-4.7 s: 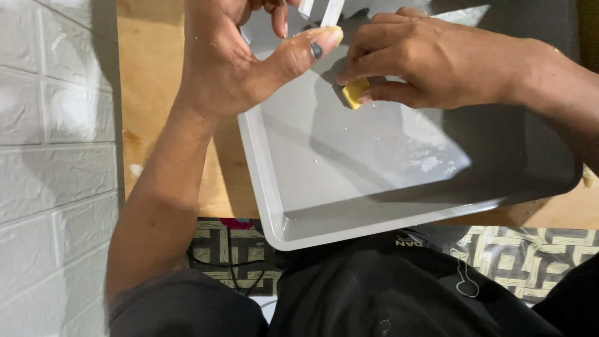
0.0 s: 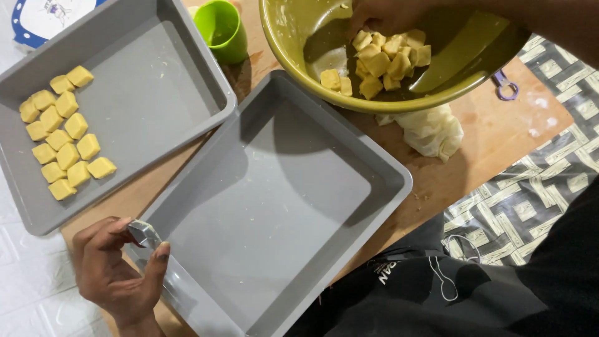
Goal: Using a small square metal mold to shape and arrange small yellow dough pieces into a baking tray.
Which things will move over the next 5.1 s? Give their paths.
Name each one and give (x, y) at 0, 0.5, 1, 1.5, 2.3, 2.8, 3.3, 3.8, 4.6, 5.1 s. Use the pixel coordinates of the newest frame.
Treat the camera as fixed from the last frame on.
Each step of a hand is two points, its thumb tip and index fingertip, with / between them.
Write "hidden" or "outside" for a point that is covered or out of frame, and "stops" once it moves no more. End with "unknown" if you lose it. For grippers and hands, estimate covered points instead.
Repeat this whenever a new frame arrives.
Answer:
small square metal mold: (143, 234) (160, 238) (248, 230) (254, 225) (258, 221) (259, 218) (257, 217) (257, 219) (255, 219) (252, 224)
yellow dough piece: hidden hidden (285, 188) (236, 232) (258, 216) (250, 220) (249, 220) (256, 215) (256, 216) (251, 224)
left hand: (165, 241)/(125, 223) (181, 244)/(142, 226) (262, 239)/(242, 217) (271, 236)/(238, 219) (265, 231)/(238, 220) (258, 225)/(240, 218) (262, 229)/(240, 216) (259, 229)/(240, 219) (265, 233)/(237, 216) (234, 222)/(237, 231)

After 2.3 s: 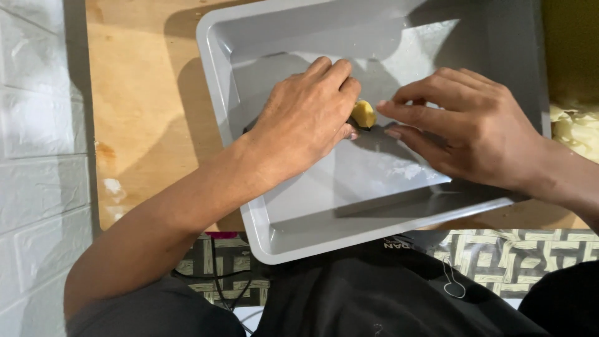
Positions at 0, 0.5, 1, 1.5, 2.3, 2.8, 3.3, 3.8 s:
left hand: (353, 134)/(340, 103) (349, 124)/(340, 102) (351, 131)/(343, 100) (350, 128)/(341, 103) (355, 136)/(345, 98) (343, 100)/(344, 113) (346, 123)/(357, 107) (347, 124)/(340, 107)
right hand: (389, 130)/(382, 114) (378, 146)/(366, 119) (380, 146)/(370, 118) (387, 136)/(361, 127) (393, 133)/(384, 98) (380, 152)/(374, 111) (381, 143)/(377, 104) (375, 147)/(369, 107)

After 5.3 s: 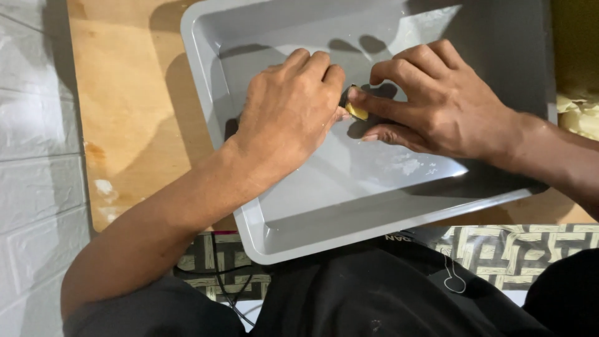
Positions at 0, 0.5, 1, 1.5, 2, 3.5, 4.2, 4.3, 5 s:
left hand: (343, 116)/(322, 89) (346, 118)/(335, 91) (336, 115)/(342, 88) (339, 115)/(344, 93) (329, 99)/(324, 101) (341, 126)/(331, 91) (326, 126)/(333, 119) (325, 131)/(339, 110) (326, 129)/(335, 112)
right hand: (367, 137)/(354, 98) (375, 139)/(359, 91) (370, 152)/(348, 115) (370, 148)/(352, 107) (373, 147)/(361, 101) (376, 140)/(357, 83) (373, 143)/(354, 92) (374, 139)/(355, 89) (379, 131)/(362, 87)

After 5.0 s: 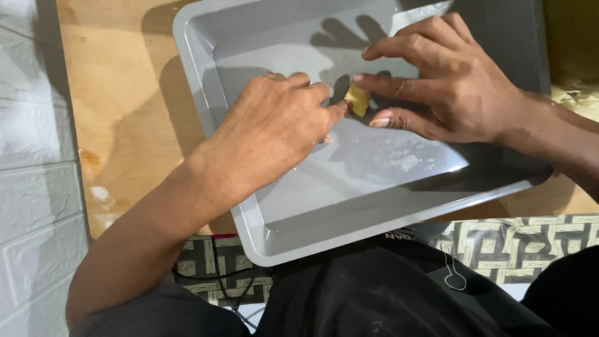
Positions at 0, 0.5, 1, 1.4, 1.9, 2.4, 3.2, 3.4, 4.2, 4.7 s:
left hand: (321, 127)/(331, 110) (324, 125)/(326, 101) (341, 127)/(345, 65) (342, 113)/(349, 83) (345, 111)/(354, 81) (350, 113)/(354, 74) (388, 64)/(344, 77) (386, 66)/(341, 69) (348, 110)/(348, 60) (348, 113)/outside
right hand: (375, 128)/(357, 84) (365, 137)/(346, 95) (376, 136)/(375, 96) (380, 137)/(363, 92) (383, 143)/(366, 105) (384, 132)/(373, 90) (373, 84)/(397, 68) (381, 81)/(403, 76) (370, 132)/(358, 74) (355, 132)/(352, 80)

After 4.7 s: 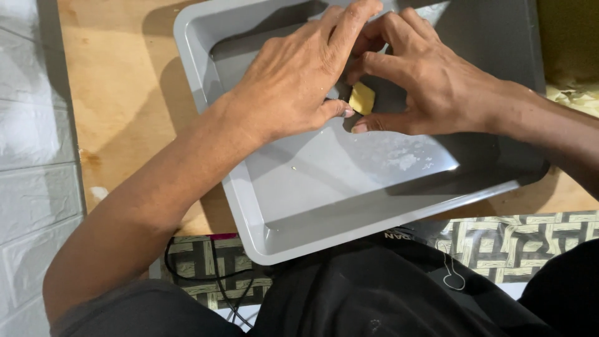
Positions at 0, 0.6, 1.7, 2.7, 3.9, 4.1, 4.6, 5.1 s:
left hand: (347, 113)/outside (344, 109)/(375, 4) (347, 109)/(349, 78) (348, 119)/(346, 66) stops
right hand: (355, 132)/(351, 80) (365, 149)/(352, 90) (385, 166)/(366, 112) (380, 142)/(359, 79) (396, 152)/(376, 87) (394, 151)/(371, 95) (379, 151)/(358, 87) (386, 160)/(364, 98)

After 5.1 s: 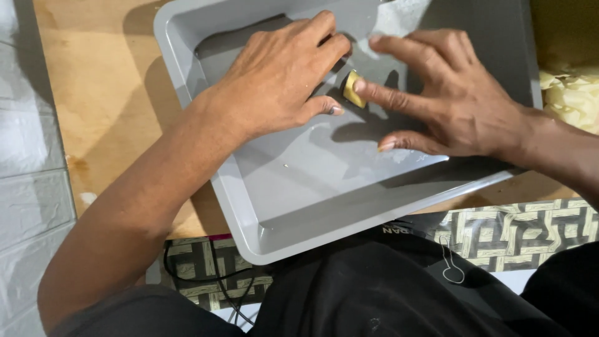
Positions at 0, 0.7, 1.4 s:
left hand: (341, 113)/(336, 55) (366, 124)/(340, 75) (365, 111)/(346, 64)
right hand: (380, 153)/(355, 91) (439, 111)/(431, 65) (439, 109)/(436, 64)

